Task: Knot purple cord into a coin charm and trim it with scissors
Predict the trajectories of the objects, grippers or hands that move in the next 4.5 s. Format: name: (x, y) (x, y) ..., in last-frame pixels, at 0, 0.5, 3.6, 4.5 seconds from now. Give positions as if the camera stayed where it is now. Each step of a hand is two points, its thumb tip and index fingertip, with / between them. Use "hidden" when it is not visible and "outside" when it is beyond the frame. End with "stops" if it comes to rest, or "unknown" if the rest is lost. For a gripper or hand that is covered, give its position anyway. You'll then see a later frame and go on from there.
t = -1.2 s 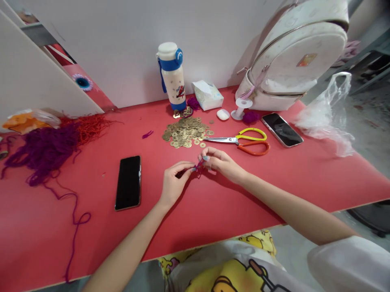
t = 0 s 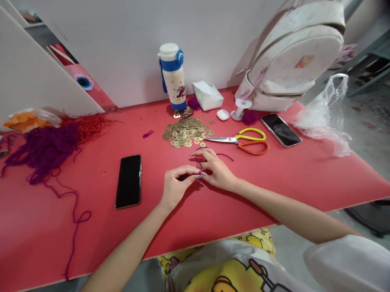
short knotted purple cord: (200, 170) (198, 168) (200, 165) (194, 162)
left hand: (201, 173)/(201, 174) (195, 170)/(195, 170) (193, 166)/(193, 166) (191, 164)/(192, 166)
right hand: (195, 173)/(194, 175) (200, 163)/(200, 172) unknown

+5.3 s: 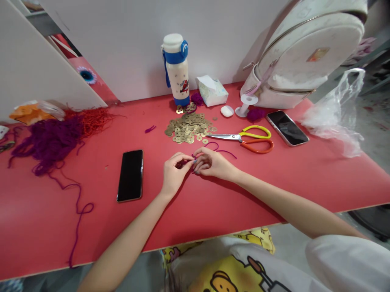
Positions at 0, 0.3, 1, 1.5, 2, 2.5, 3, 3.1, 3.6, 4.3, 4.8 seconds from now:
short knotted purple cord: (194, 159) (195, 159) (195, 160) (192, 159) (196, 161) (191, 162) (197, 162) (198, 163) (194, 161) (193, 164) (203, 172)
left hand: (194, 161)/(195, 162) (193, 161)/(194, 162) (192, 160)/(194, 161) (189, 158)/(192, 158) (193, 161)/(193, 156) (191, 156)/(188, 159) (194, 160)/(195, 161) (197, 162)/(196, 163) (192, 160)/(192, 162) (191, 162)/(193, 166) (202, 170)/(200, 174)
right hand: (200, 173)/(195, 159) (199, 173)/(196, 159) (201, 164)/(202, 157) (198, 163)/(196, 153) (194, 165)/(197, 157) (195, 162)/(197, 166) (200, 155)/(201, 161) (201, 155)/(200, 159) (194, 164)/(194, 164) (196, 165)/(197, 171) (210, 151)/(212, 160)

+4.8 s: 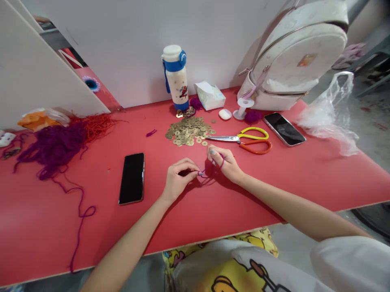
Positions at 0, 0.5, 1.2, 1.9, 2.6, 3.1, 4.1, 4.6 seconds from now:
short knotted purple cord: (204, 173) (209, 178) (195, 164) (198, 162) (197, 164) (198, 166) (200, 164) (197, 162)
left hand: (203, 171)/(201, 174) (209, 181)/(209, 185) (193, 162)/(193, 164) (196, 164)/(198, 164) (195, 165)/(197, 167) (197, 166)/(198, 168) (196, 166)/(199, 166) (193, 162)/(192, 161)
right hand: (209, 152)/(212, 161) (215, 134)/(210, 143) (191, 176)/(193, 179) (202, 156)/(201, 165) (198, 163)/(198, 163) (197, 166)/(199, 166) (206, 162)/(202, 157) (207, 149)/(205, 149)

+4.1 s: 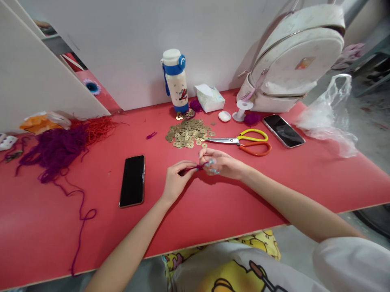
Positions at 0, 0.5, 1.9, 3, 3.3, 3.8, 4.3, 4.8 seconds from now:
short knotted purple cord: (200, 166) (197, 165) (198, 166) (193, 165) (195, 165) (202, 174) (196, 168) (208, 166)
left hand: (196, 168)/(198, 168) (193, 164)/(192, 164) (198, 168)/(197, 168) (192, 164)/(193, 167) (193, 164)/(194, 169) (199, 176)/(202, 177) (194, 164)/(196, 168) (199, 172)/(202, 177)
right hand: (206, 165)/(202, 159) (206, 152)/(205, 152) (203, 158)/(195, 161) (200, 162)/(197, 161) (193, 173)/(192, 171) (199, 165)/(200, 169) (197, 173)/(199, 175) (222, 140)/(224, 156)

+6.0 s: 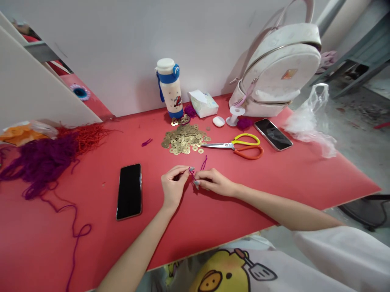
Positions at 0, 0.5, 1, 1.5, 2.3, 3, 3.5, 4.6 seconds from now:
right hand: (195, 183)/(198, 189) (204, 166)/(203, 173) (201, 172)/(196, 175) (203, 162)/(198, 168) (204, 164)/(200, 171) (197, 171)/(197, 172) (198, 168)/(200, 168) (213, 158)/(208, 158)

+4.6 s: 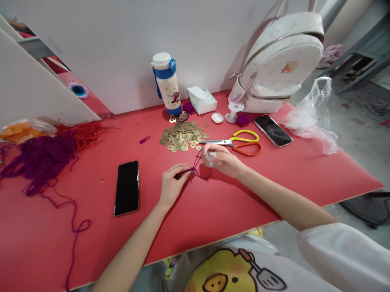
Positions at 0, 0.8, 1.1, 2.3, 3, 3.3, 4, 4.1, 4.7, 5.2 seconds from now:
short knotted purple cord: (194, 168) (190, 167) (190, 167) (198, 179) (191, 170) (193, 169) (197, 168) (197, 166) (188, 168) (196, 175)
left hand: (191, 170)/(193, 170) (189, 169)/(190, 168) (188, 169)/(188, 168) (198, 180)/(199, 182) (189, 171)/(186, 170) (188, 171)/(186, 172) (192, 173)/(192, 170) (192, 172)/(192, 171) (187, 169)/(188, 170) (195, 177)/(196, 179)
right hand: (209, 154)/(204, 155) (192, 174)/(189, 170) (192, 174)/(192, 180) (191, 182)/(192, 182) (201, 158)/(196, 170) (206, 155)/(203, 168) (207, 148)/(202, 156) (207, 145)/(205, 154) (189, 176)/(189, 175) (196, 167)/(195, 172)

